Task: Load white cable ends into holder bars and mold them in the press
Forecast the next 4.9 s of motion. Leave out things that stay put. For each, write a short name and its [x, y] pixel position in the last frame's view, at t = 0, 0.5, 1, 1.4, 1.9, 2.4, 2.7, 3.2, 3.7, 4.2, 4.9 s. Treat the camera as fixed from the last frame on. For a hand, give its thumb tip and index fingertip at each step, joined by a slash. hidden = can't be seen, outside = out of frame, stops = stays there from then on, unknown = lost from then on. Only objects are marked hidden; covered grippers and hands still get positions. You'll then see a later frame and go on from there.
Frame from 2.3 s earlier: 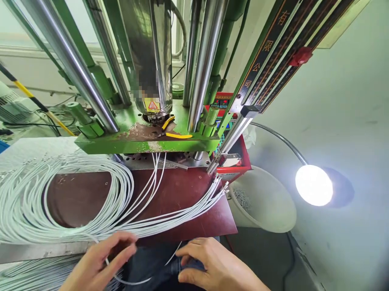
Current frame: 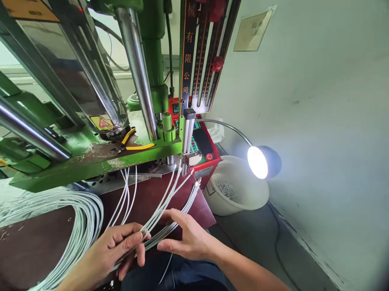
metal holder bar: [148, 175] [148, 175] [148, 175] [148, 175] [148, 175] [143, 176] [140, 174] [177, 193] [170, 201] stops
bunch of four white cables: [157, 214] [163, 224] [166, 223] [171, 222] [177, 229] [166, 243] [162, 251] [168, 247] [173, 248] [179, 242] [175, 245]
right hand: [158, 248]/[155, 217] [161, 213]/[158, 219] [155, 212]/[146, 229] [160, 213]/[152, 224] [162, 202]/[154, 204] [144, 189]/[144, 185] [143, 181]/[142, 180] [177, 198]/[173, 193] [174, 206]/[164, 198] stops

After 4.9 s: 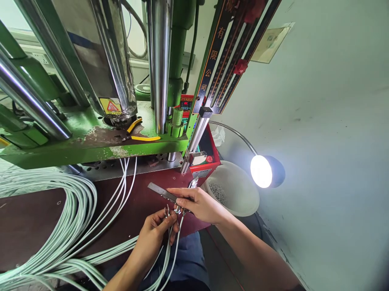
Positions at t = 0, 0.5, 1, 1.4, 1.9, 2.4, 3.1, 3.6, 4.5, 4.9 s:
metal holder bar: [170, 196] [169, 196] [169, 197] [168, 198] [175, 194] [172, 195] [170, 201] [174, 198] [183, 189] [181, 186]
bunch of four white cables: [171, 242] [169, 244] [169, 245] [168, 245] [172, 241] [171, 241] [173, 245] [176, 242] [176, 234] [176, 228]
left hand: [181, 214]/[178, 228] [178, 210]/[175, 226] [179, 213]/[175, 226] [180, 212]/[176, 220] [177, 211]/[175, 216] [174, 209]/[174, 221] [178, 211]/[175, 223] [169, 212]/[168, 208] [175, 211]/[175, 211] [178, 219]/[185, 238]
right hand: [176, 202]/[165, 192] [175, 202]/[165, 193] [175, 202]/[165, 193] [174, 203]/[164, 191] [180, 199]/[171, 189] [179, 200]/[169, 191] [179, 204]/[167, 198] [183, 202]/[171, 194] [187, 193]/[176, 183] [185, 189]/[175, 179]

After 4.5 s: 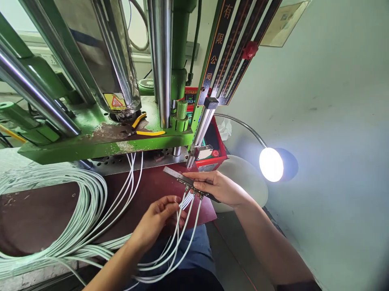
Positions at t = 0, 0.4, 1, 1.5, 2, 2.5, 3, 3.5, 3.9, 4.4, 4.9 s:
metal holder bar: [189, 184] [187, 181] [183, 182] [184, 182] [183, 183] [188, 180] [179, 191] [169, 194] stops
bunch of four white cables: [183, 226] [183, 221] [186, 222] [184, 220] [184, 223] [186, 218] [180, 230] [175, 230] stops
left hand: [182, 204]/[182, 205] [184, 212]/[192, 231] [195, 249]/[194, 234] [184, 237]/[187, 216] [188, 243]/[188, 218] [169, 229]/[173, 225] [166, 211]/[169, 208] [166, 204]/[165, 223] stops
right hand: [193, 187]/[182, 177] [190, 184]/[181, 173] [189, 186]/[179, 177] [190, 186]/[180, 176] [189, 189]/[179, 180] [193, 186]/[182, 176] [186, 194]/[175, 187] [179, 199]/[167, 190] [178, 201]/[165, 192] [180, 198]/[169, 187] [179, 199]/[169, 186]

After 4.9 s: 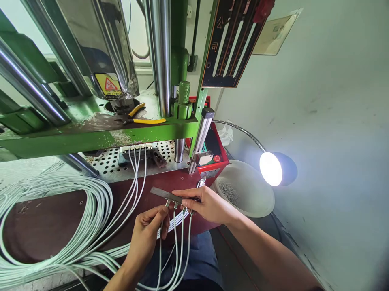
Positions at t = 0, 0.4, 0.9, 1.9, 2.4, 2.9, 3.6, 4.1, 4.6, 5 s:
metal holder bar: [174, 198] [174, 195] [173, 189] [171, 186] stops
bunch of four white cables: [179, 236] [179, 232] [180, 223] [178, 219] [177, 215] [170, 217] [159, 218] [162, 220] [159, 219] [161, 217]
left hand: [170, 209]/[168, 228] [171, 200]/[169, 220] [178, 222]/[176, 235] [179, 223]/[176, 233] [180, 225]/[180, 226] [165, 230]/[164, 244] [94, 197]/[106, 193] [108, 208]/[121, 206] [84, 189]/[93, 190] [78, 177]/[85, 179]
right hand: [181, 204]/[171, 192] [182, 201]/[171, 190] [182, 193]/[170, 187] [180, 190]/[168, 185] [175, 194]/[165, 187] [174, 189]/[172, 187] [124, 233]/[129, 245] [115, 229]/[119, 240] [116, 239]/[123, 251] [119, 240]/[126, 251]

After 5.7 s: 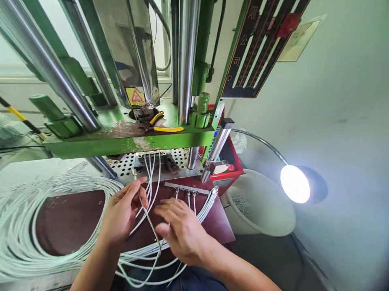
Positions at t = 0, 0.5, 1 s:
left hand: [142, 182]/[144, 179] [181, 202]/[184, 209] [181, 199]/[183, 209]
right hand: [156, 226]/[153, 217] [195, 191]/[190, 190] [198, 193]/[194, 193]

